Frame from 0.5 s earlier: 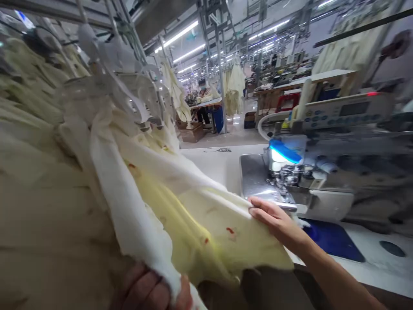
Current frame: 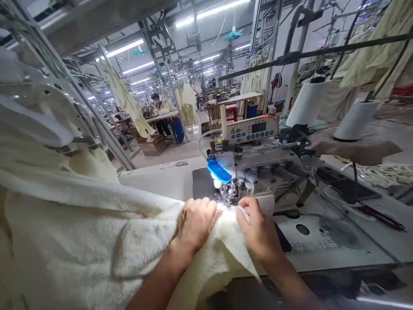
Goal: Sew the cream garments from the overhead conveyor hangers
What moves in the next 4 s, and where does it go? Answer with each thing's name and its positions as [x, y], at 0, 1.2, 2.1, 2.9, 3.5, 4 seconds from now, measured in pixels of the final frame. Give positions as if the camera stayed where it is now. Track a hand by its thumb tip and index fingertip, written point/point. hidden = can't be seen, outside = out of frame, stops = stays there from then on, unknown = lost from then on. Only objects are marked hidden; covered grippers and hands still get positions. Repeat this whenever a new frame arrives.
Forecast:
cream fleece garment with red marks: [123, 241] [144, 221] [157, 225] [159, 234] [156, 232] [166, 219]
left hand: [218, 209]/[211, 215] [217, 210]/[212, 220] [229, 254]/[241, 251] [239, 280]/[245, 271] [226, 255]/[239, 238] [212, 228]/[226, 210]
right hand: [239, 206]/[238, 202] [237, 230]/[234, 230] [234, 248]/[232, 241] [266, 279]/[259, 278] [266, 260]/[255, 258] [246, 222]/[239, 221]

